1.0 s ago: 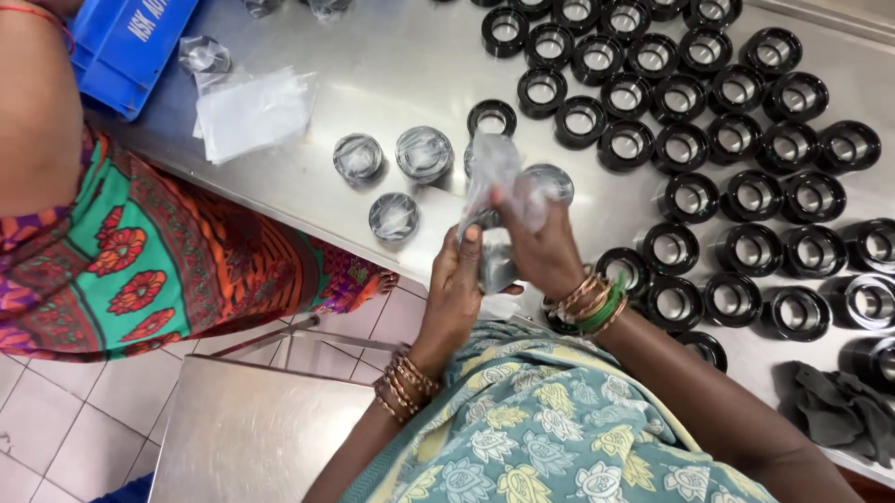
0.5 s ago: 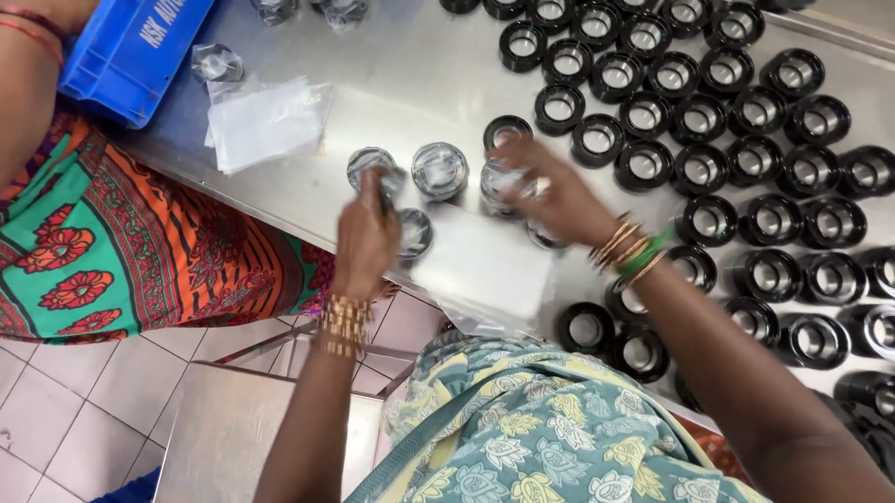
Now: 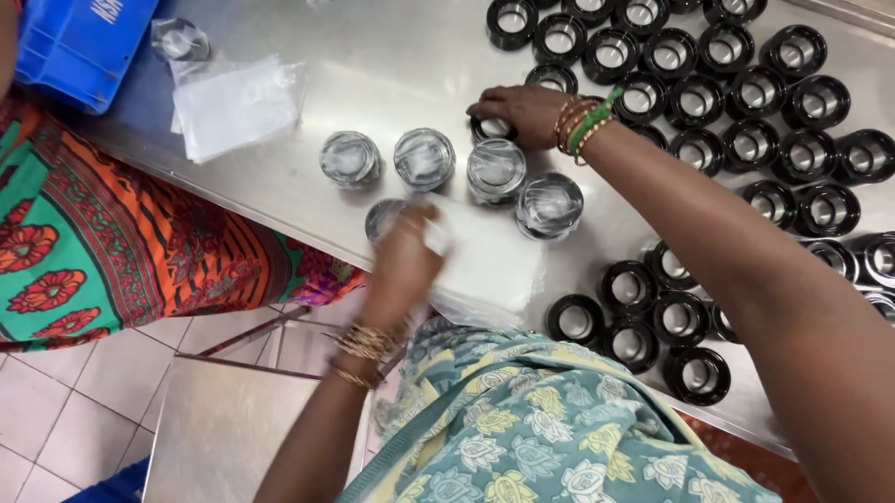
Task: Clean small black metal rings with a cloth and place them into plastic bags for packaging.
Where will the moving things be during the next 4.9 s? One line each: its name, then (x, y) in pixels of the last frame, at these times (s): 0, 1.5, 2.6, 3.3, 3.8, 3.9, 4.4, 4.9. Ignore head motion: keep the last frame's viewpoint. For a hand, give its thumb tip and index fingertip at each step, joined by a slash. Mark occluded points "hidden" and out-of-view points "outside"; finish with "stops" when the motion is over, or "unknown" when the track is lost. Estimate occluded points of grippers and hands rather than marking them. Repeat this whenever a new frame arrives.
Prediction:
black metal ring: (492, 126) (550, 242) (407, 212) (338, 145) stops
black metal ring: (580, 137) (580, 137) (580, 137) (583, 115) (615, 87) (641, 114) (565, 270) (522, 253)
small clear plastic bag: hidden (497, 246) (408, 212) (338, 143) stops
left hand: (446, 247)/(431, 215) (477, 240)/(463, 257) (410, 218)/(410, 192) (526, 295)/(511, 261) (513, 269)/(496, 273) (514, 267)/(493, 272) (512, 260)/(496, 269) (494, 239)/(494, 251)
right hand: (516, 140)/(468, 109) (517, 250)/(533, 215) (440, 256)/(432, 218) (561, 145)/(582, 83) (594, 116)/(609, 79) (653, 112)/(631, 96) (584, 262)/(553, 247) (531, 238)/(529, 243)

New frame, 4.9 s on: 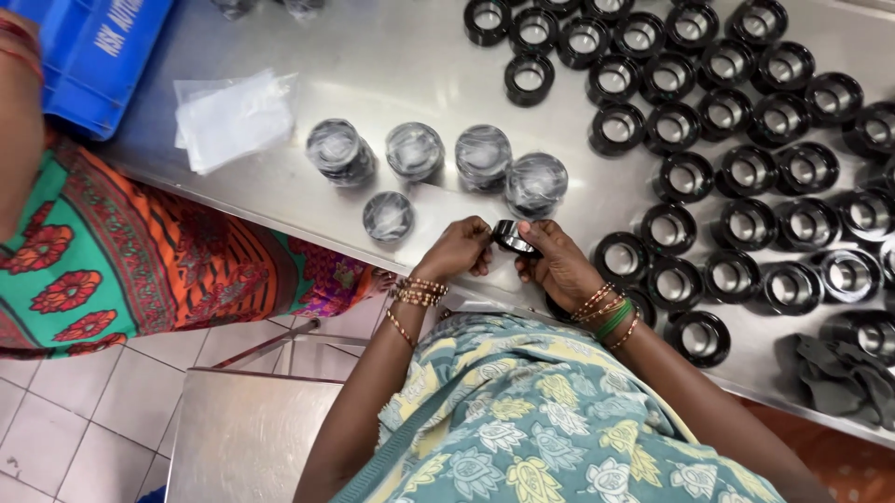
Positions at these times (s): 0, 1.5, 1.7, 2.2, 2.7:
black metal ring: (516, 238) (407, 225) (352, 199) (324, 149) (330, 137)
small clear plastic bag: (489, 251) (411, 221) (354, 197) (325, 146) (331, 136)
left hand: (490, 231)/(490, 243) (422, 225)/(419, 205) (345, 221)/(341, 189) (323, 188)/(318, 134) (480, 238)/(466, 210)
right hand: (525, 224)/(523, 231) (429, 254)/(426, 231) (514, 211)/(505, 183) (584, 187)/(573, 185) (645, 212)/(665, 183)

